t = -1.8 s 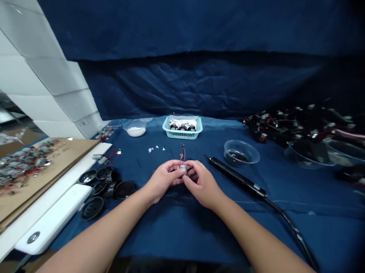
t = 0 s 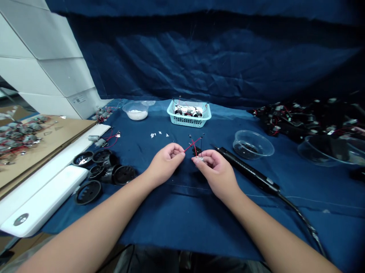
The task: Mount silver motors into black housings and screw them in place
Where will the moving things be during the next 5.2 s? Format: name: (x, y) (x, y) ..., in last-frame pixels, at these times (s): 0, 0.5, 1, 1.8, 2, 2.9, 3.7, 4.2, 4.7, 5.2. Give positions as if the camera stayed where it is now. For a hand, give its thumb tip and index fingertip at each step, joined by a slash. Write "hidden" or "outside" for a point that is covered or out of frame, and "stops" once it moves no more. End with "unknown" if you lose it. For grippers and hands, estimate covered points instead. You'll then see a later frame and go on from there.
silver motor with red and black wires: (199, 159) (195, 160) (194, 162) (193, 167) (193, 166) (193, 166) (192, 166) (194, 165) stops
left hand: (186, 155)/(184, 154) (192, 161)/(187, 157) (192, 158)/(187, 156) (190, 161)/(189, 160) (185, 158)/(185, 158) (170, 138)/(166, 134) (171, 144)/(168, 138) (179, 161)/(179, 162) (176, 165)/(180, 167) (178, 162)/(176, 164)
right hand: (193, 158)/(198, 158) (190, 163)/(195, 159) (191, 161)/(193, 161) (190, 165)/(191, 163) (189, 166)/(191, 160) (190, 163)/(190, 163) (190, 164)/(190, 164) (192, 164)/(191, 163) stops

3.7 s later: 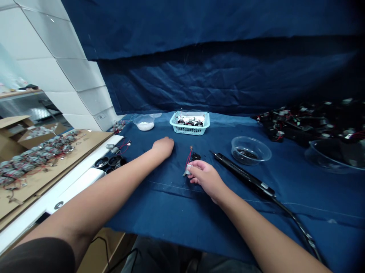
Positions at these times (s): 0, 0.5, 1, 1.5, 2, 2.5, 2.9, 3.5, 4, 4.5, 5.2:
silver motor with red and black wires: (188, 170) (189, 169) (189, 168) (189, 168) (189, 168) (209, 165) (202, 177) (200, 181) (198, 184) stops
left hand: (173, 151)/(171, 145) (178, 166)/(179, 167) (176, 169)/(179, 171) (177, 167)/(176, 169) (182, 186)/(186, 186) (196, 190)/(198, 191) (198, 191)/(199, 187) (197, 189)/(199, 176) (195, 190)/(201, 179) (195, 191)/(199, 182) (194, 191)/(196, 181)
right hand: (185, 168)/(187, 168) (186, 167)/(188, 167) (187, 165)/(189, 166) (187, 166)/(189, 166) (185, 168)/(192, 167) (206, 165)/(210, 161) (197, 178)/(204, 175) (198, 184)/(201, 177) (198, 189)/(198, 179) (198, 192)/(199, 183) (198, 194)/(199, 184)

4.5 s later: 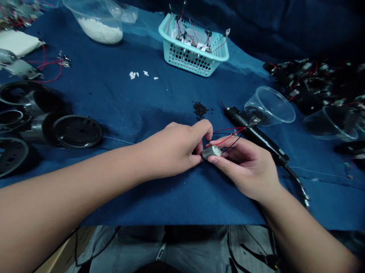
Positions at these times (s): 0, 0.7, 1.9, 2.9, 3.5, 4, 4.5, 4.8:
silver motor with red and black wires: (211, 152) (210, 153) (213, 155) (212, 155) (211, 153) (209, 157) (213, 156) (216, 160)
left hand: (199, 157)/(209, 145) (200, 157)/(207, 145) (197, 158)/(207, 145) (199, 159)/(206, 147) (198, 153)/(202, 154) (215, 151)/(203, 155) (217, 157)/(198, 156) (230, 161)/(206, 154)
right hand: (209, 160)/(210, 147) (207, 163)/(210, 150) (209, 164)/(211, 149) (207, 163)/(213, 151) (203, 163)/(210, 150) (209, 156)/(212, 151) (211, 161)/(216, 160) (217, 166)/(218, 164)

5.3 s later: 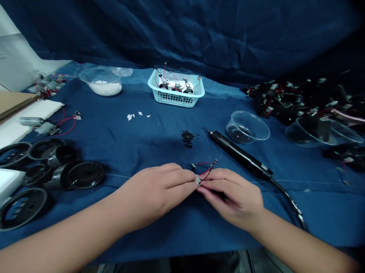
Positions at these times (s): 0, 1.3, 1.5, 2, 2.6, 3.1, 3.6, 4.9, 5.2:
silver motor with red and black wires: (197, 180) (198, 182) (198, 182) (196, 178) (177, 160) (185, 166) (193, 156) (201, 149) (189, 157)
round black plastic housing: (84, 175) (84, 175) (84, 175) (84, 175) (84, 175) (91, 170) (97, 166) (157, 151) (163, 158)
small white plastic gear: hidden hidden hidden hidden hidden hidden (187, 162) (188, 149) (178, 155)
left hand: (188, 194)/(201, 190) (192, 192)/(195, 192) (192, 193)/(195, 191) (193, 184)/(196, 182) (184, 169)/(168, 156) (117, 178)/(116, 158) (112, 167)/(105, 160) (154, 129)/(165, 140) (156, 137)/(170, 144)
right hand: (203, 189)/(200, 188) (203, 190)/(200, 194) (203, 191)/(200, 196) (200, 185)/(196, 181) (175, 167)/(175, 154) (184, 165)/(180, 157) (201, 149)/(190, 147) (207, 151)/(202, 145) (198, 157)/(192, 154)

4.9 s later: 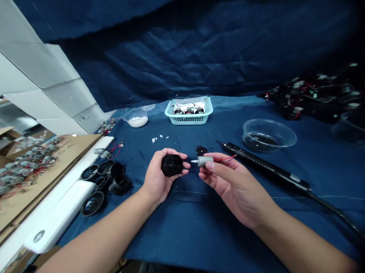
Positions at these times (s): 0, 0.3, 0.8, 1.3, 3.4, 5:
silver motor with red and black wires: (205, 162) (196, 169) (189, 176) (189, 181) hidden hidden
round black plastic housing: (172, 165) (172, 169) (171, 174) (179, 183) (207, 213) (199, 219)
small white plastic gear: (194, 162) (187, 168) hidden hidden (207, 206) (207, 216)
left hand: (169, 148)/(178, 156) (167, 155)/(178, 159) (178, 169)/(184, 170) (174, 172)/(185, 176) (232, 243)/(215, 195) (228, 235)/(225, 204)
right hand: (207, 162)/(207, 157) (201, 168)/(200, 166) (192, 176)/(193, 174) (188, 185)/(192, 181) (199, 188)/(192, 183) unknown

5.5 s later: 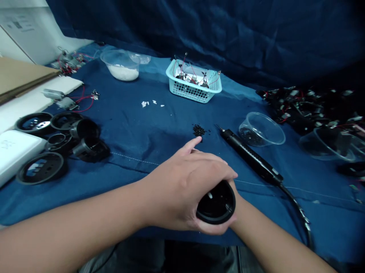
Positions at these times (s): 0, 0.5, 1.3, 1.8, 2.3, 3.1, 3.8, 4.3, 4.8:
round black plastic housing: (216, 202) (204, 195) (174, 159) (159, 140) stops
black corded electric screwdriver: (252, 157) (252, 157) (252, 157) (258, 161) (337, 220) (355, 147) (337, 149) (342, 151) (352, 151)
small white plastic gear: (210, 196) (203, 191) hidden hidden hidden hidden hidden hidden hidden
left hand: (233, 219)/(237, 183) (229, 231)/(239, 184) (155, 136)/(177, 132) (231, 148)/(245, 138) (306, 195)/(311, 186) (198, 139)/(194, 141) (203, 142)/(201, 145) (225, 151)/(223, 149) (226, 150)/(223, 147)

